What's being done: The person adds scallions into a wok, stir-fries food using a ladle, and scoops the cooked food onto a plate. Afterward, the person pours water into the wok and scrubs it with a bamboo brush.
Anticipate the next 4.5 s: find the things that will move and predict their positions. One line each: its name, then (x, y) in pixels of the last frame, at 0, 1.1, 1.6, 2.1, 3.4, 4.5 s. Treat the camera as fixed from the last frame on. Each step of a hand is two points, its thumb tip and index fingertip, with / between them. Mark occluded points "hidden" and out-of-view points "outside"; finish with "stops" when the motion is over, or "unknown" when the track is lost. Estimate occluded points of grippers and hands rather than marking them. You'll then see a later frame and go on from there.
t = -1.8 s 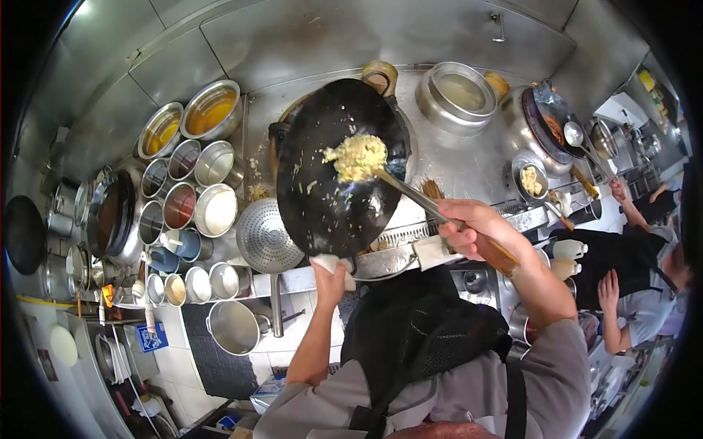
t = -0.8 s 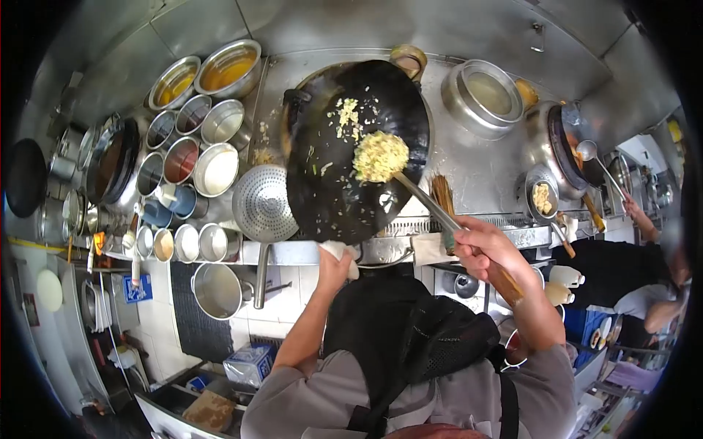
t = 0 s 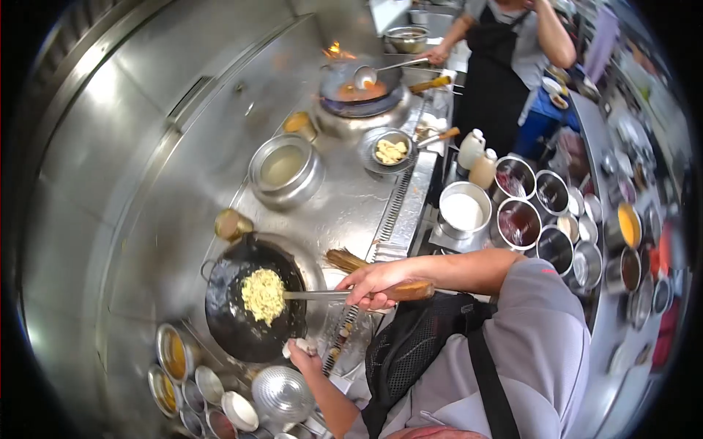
steel ladle with wooden handle: (327, 295) (599, 408) (605, 404) (600, 395) (380, 254) (374, 250)
white cloth: (300, 348) (553, 371) (581, 383) (576, 373) (317, 397) hidden
yellow stir-fried food: (264, 295) (628, 356) (631, 369) (622, 370) hidden hidden
left hand: (289, 342)/(295, 341) (536, 365)/(542, 347) (555, 381)/(560, 363) (541, 373)/(548, 352) (337, 393)/(321, 387) (307, 282)/(319, 291)
right hand: (351, 304)/(337, 296) (583, 434)/(592, 418) (589, 419)/(597, 414) (571, 421)/(587, 414) (412, 290)/(404, 269) (436, 273)/(430, 267)

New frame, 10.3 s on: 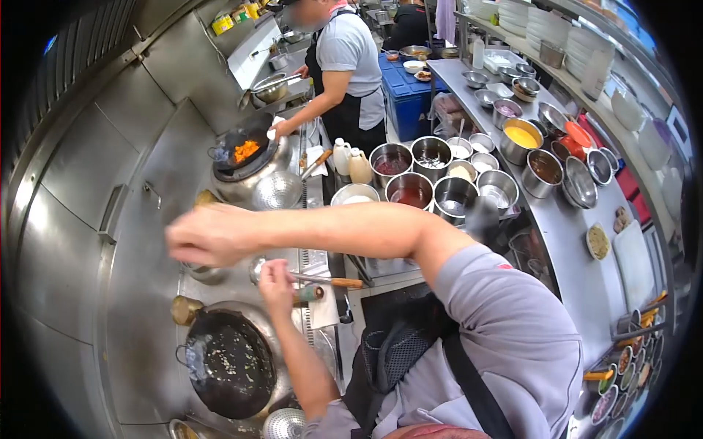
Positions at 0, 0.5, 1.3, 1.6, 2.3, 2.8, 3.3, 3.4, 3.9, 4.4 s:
left hand: (279, 262)/(285, 264) (358, 333)/(359, 328) (371, 335)/(367, 334) (385, 348)/(379, 346) (456, 315)/(452, 313) (451, 342)/(442, 355) (454, 341)/(440, 349) (455, 340)/(438, 346) (409, 359)/(398, 359) (282, 317)/(277, 312)
right hand: (181, 258)/(192, 251) (314, 291)/(312, 288) (380, 281)/(379, 278) (454, 291)/(457, 288) (497, 281)/(497, 284) (515, 298)/(514, 298) (509, 241)/(508, 245) (504, 243)/(502, 247) (493, 277)/(494, 279) (379, 283)/(369, 272)

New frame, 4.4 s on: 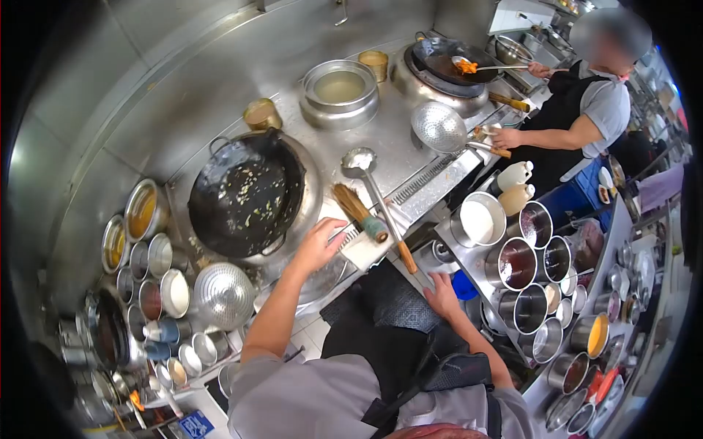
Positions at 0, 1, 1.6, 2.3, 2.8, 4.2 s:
steel ladle with wooden handle: (381, 206) (338, 142) (273, 115) (365, 109) (380, 116) (363, 106)
left hand: (343, 235)/(344, 226) (352, 224)/(359, 211) (286, 229)/(289, 208) (330, 122)/(330, 121) (334, 128)/(336, 130) (294, 175)/(293, 170)
right hand: (426, 291)/(431, 275) (355, 164)/(356, 155) (276, 115)/(277, 118) (371, 109)/(371, 108) (395, 123)/(396, 125) (370, 105)/(376, 111)

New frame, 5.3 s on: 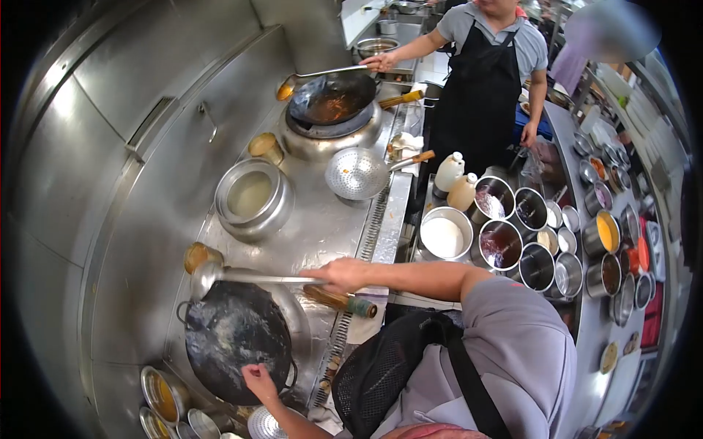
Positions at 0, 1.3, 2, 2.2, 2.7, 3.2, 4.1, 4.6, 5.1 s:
steel ladle with wooden handle: (269, 279) (298, 238) (307, 228) (305, 217) (311, 202) (286, 187) (254, 255) (257, 244) (221, 147)
left hand: (259, 365)/(257, 367) (288, 362)/(291, 374) (293, 366)/(295, 376) (291, 366)/(294, 377) (283, 315)/(281, 319) (306, 303)/(303, 304) (225, 302)/(220, 301) (235, 318)/(234, 317) (244, 326)/(239, 322)
right hand: (328, 288)/(304, 272) (346, 271)/(335, 249) (349, 263)/(343, 242) (341, 251)/(336, 232) (338, 230)/(334, 214) (303, 201)/(303, 198) (269, 257)/(269, 259) (283, 261)/(267, 242) (225, 164)/(226, 160)

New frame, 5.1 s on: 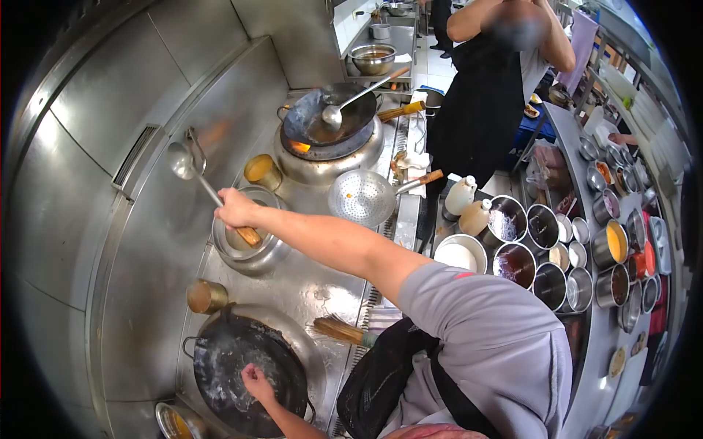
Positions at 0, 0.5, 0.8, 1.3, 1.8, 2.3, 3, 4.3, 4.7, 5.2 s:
steel ladle with wooden handle: (212, 193) (216, 189) (207, 209) (208, 210) (191, 229) (226, 176) (278, 149) (277, 256) (284, 348) (291, 411)
steel swivel faucet: (199, 148) (199, 148) (199, 148) (199, 148) (199, 148) (208, 129) (199, 137) hidden hidden (197, 157)
left hand: (257, 368)/(252, 364) (257, 377)/(252, 374) (262, 379)/(258, 376) (266, 380)/(263, 378) (273, 388)/(270, 386) (277, 398)/(273, 397) (276, 399)/(273, 397) (261, 391)/(257, 389) (298, 407)/(293, 404) (322, 423)/(302, 420)
right hand: (219, 212)/(220, 207) (221, 208)/(222, 203) (218, 233)/(217, 225) (214, 231)/(214, 224) (203, 250)/(201, 238) (239, 193)/(238, 185) (295, 168)/(289, 146) (283, 261)/(290, 263) (289, 348)/(302, 348) (293, 416)/(302, 421)

